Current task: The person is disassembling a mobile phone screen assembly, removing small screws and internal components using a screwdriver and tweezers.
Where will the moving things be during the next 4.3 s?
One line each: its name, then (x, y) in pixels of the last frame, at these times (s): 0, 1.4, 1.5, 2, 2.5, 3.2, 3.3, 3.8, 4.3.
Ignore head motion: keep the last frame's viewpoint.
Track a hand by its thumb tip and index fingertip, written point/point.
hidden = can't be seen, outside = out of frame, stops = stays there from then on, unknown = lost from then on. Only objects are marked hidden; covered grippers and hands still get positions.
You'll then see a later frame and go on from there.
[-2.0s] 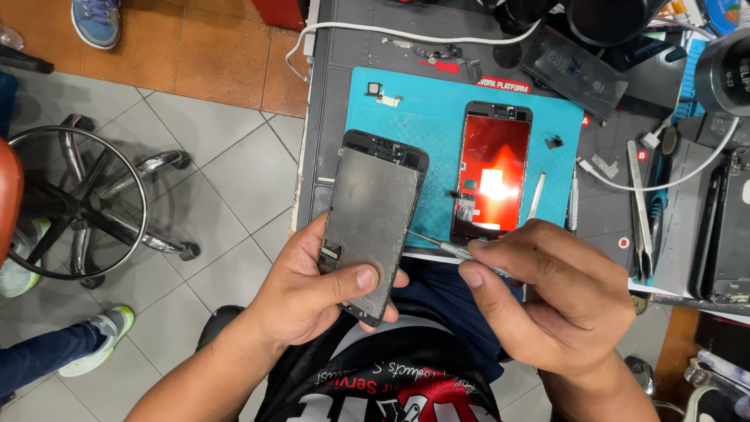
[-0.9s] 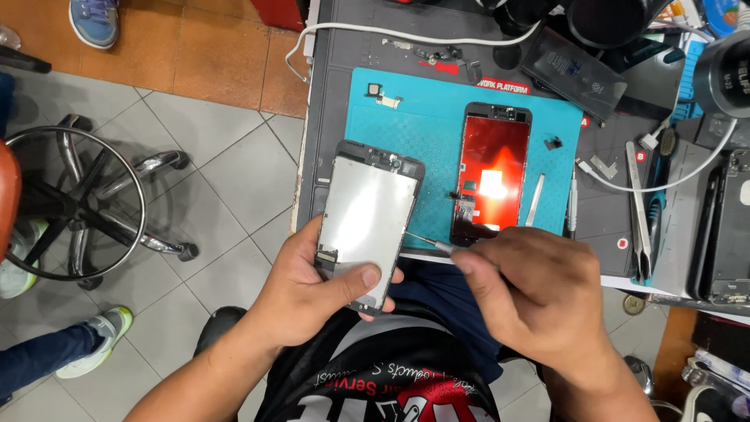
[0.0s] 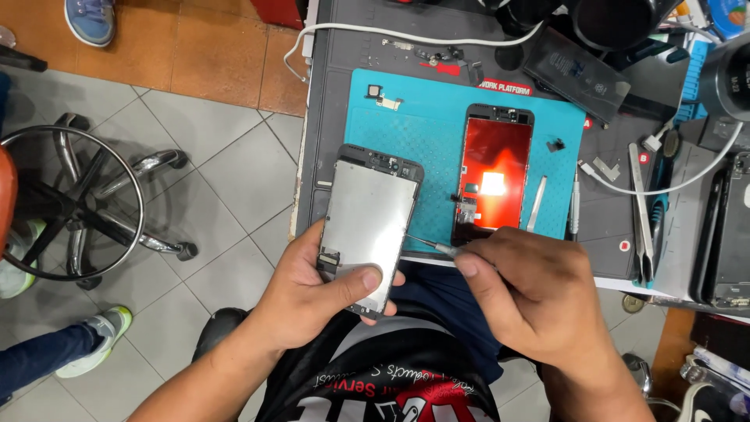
black phone screen assembly with silver back: (369, 229) (368, 227) (367, 227) (345, 221) (339, 218) (254, 224) (281, 243) (345, 294) (347, 296)
silver precision screwdriver: (457, 253) (461, 252) (465, 251) (462, 214) (466, 219) (480, 241) (471, 260) (455, 268) (451, 285)
thin metal shield plate: (368, 232) (367, 231) (366, 231) (344, 225) (338, 221) (257, 226) (283, 248) (344, 296) (346, 299)
left hand: (377, 275)/(375, 237) (373, 277)/(373, 234) (371, 277)/(372, 232) (358, 269)/(352, 224) (352, 271)/(344, 227) (191, 214)/(196, 199) (245, 213)/(254, 198) (352, 245)/(366, 218) (353, 243)/(368, 222)
right hand: (458, 264)/(466, 251) (461, 264)/(465, 260) (463, 261)/(468, 255) (460, 219)/(458, 209) (465, 225)/(462, 215) (481, 253)/(489, 230) (469, 268)/(479, 248) (451, 277)/(459, 262) (456, 294)/(461, 278)

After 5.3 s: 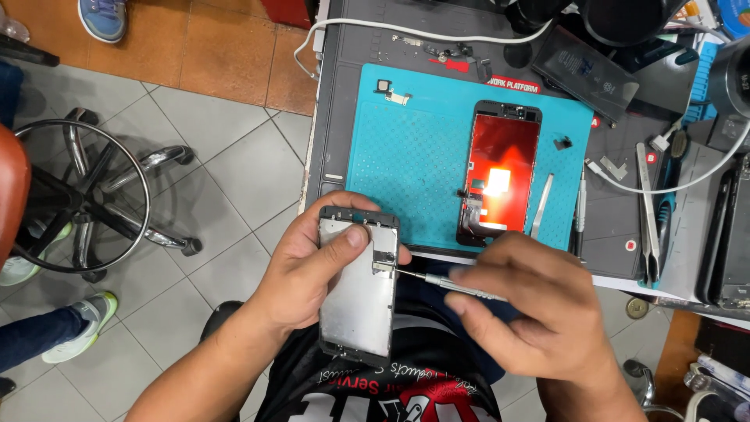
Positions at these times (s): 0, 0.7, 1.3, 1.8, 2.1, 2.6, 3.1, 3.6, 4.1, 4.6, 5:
black phone screen assembly with silver back: (359, 286) (360, 282) (358, 280) (356, 282) (347, 277) (331, 262) (328, 251) (322, 233) (326, 233) (342, 249) (343, 242)
silver precision screwdriver: (455, 285) (459, 277) (456, 276) (452, 273) (470, 259) (466, 211) (465, 215) (462, 222) (459, 229) (449, 288) (447, 299)
thin metal shield plate: (357, 288) (359, 285) (357, 282) (356, 285) (347, 280) (331, 264) (328, 254) (322, 235) (326, 235) (342, 250) (343, 245)
left hand: (363, 234)/(374, 218) (365, 230)/(379, 217) (362, 229)/(376, 216) (358, 225)/(376, 216) (347, 224)/(355, 207) (332, 243)/(324, 201) (327, 240)/(342, 215) (320, 236)/(338, 203) (333, 249)/(352, 213) (346, 257)/(362, 225) (351, 266)/(356, 219)
right hand: (451, 300)/(457, 272) (450, 291)/(461, 268) (446, 295)/(458, 264) (452, 283)/(456, 272) (469, 265)/(473, 251) (467, 220)/(467, 206) (474, 223)/(464, 208) (470, 239)/(439, 192) (473, 254)/(458, 209) (445, 296)/(457, 289) (442, 305)/(454, 298)

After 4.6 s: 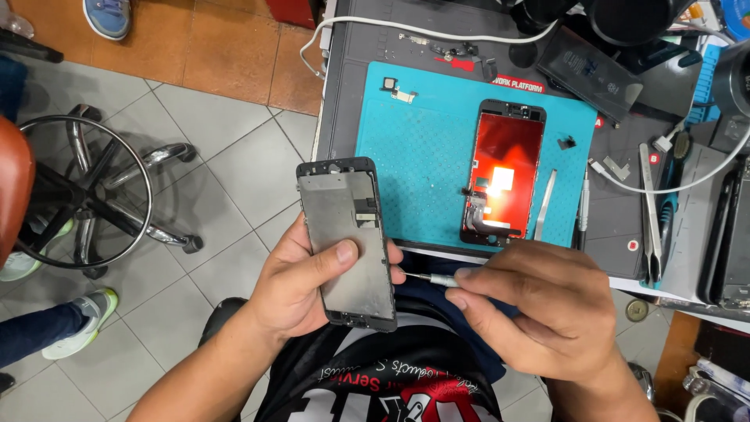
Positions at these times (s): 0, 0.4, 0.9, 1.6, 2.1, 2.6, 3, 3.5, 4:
black phone screen assembly with silver back: (348, 244) (348, 238) (348, 235) (354, 245) (368, 250) (346, 227) (344, 214) (346, 215) (350, 217)
silver precision screwdriver: (455, 282) (453, 293) (452, 310) (453, 296) (480, 249) (447, 294) (423, 297) (421, 296) (415, 295)
thin metal shield plate: (348, 245) (349, 240) (349, 238) (354, 246) (366, 253) (345, 229) (343, 217) (345, 218) (352, 219)
left hand: (352, 252)/(367, 221) (357, 261)/(362, 215) (358, 256)/(361, 211) (362, 261)/(369, 220) (343, 247)/(380, 191) (292, 208)/(369, 183) (287, 192)/(374, 171) (290, 195)/(375, 172) (296, 199)/(377, 169)
right hand: (450, 291)/(463, 283) (447, 300)/(459, 293) (451, 314)/(458, 310) (450, 305)/(461, 295) (493, 272)/(484, 235) (449, 303)/(438, 277) (422, 305)/(412, 286) (420, 301)/(409, 283) (413, 299)/(400, 284)

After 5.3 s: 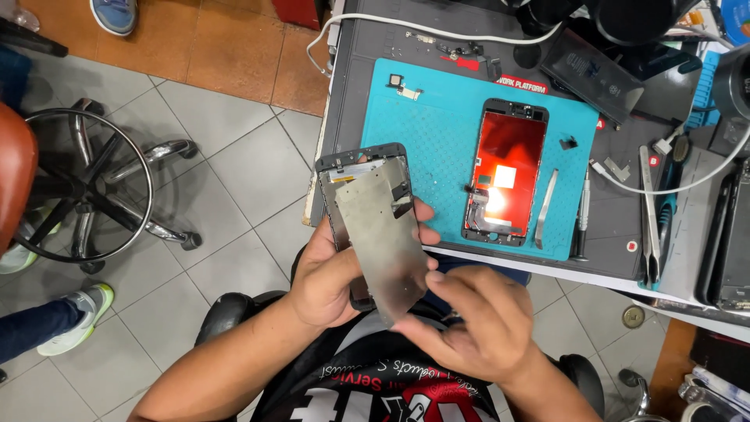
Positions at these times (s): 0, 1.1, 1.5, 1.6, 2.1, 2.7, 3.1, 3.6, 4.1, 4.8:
black phone screen assembly with silver back: (363, 223) (311, 220) (222, 200) (236, 205) (386, 242) (438, 260) (455, 233) (444, 214) (455, 228) (456, 262)
silver precision screwdriver: hidden (543, 282) (418, 295) (410, 293) (486, 309) (540, 296) (563, 290) (541, 270) (542, 269) (533, 308)
thin metal shield plate: (382, 243) (465, 196) (395, 199) (387, 198) (387, 183) stops
left hand: (382, 246)/(405, 204) (299, 230)/(349, 194) (190, 208)/(224, 192) (200, 215)/(211, 222) (375, 257)/(383, 283) (383, 260)/(409, 238) (372, 247)/(383, 226) (377, 259)/(380, 233) (402, 295)/(398, 272) (434, 327)/(432, 329)
right hand: (401, 321)/(438, 282) (493, 258)/(508, 267) (418, 250)/(420, 256) (406, 249)/(406, 252) (436, 304)/(448, 269) (501, 291)/(503, 272) (531, 302)/(530, 247) (499, 264)/(498, 248) (495, 258)/(515, 244) (488, 300)/(495, 270)

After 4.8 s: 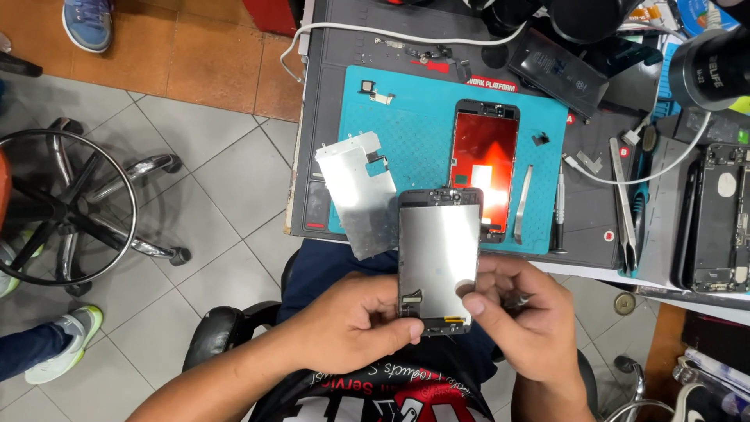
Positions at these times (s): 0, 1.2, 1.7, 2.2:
black phone screen assembly with silver back: (438, 261) hidden hidden (737, 219)
left hand: (419, 327)/(418, 329) (422, 323)/(432, 302) (421, 319)/(431, 299) (411, 313)/(421, 297)

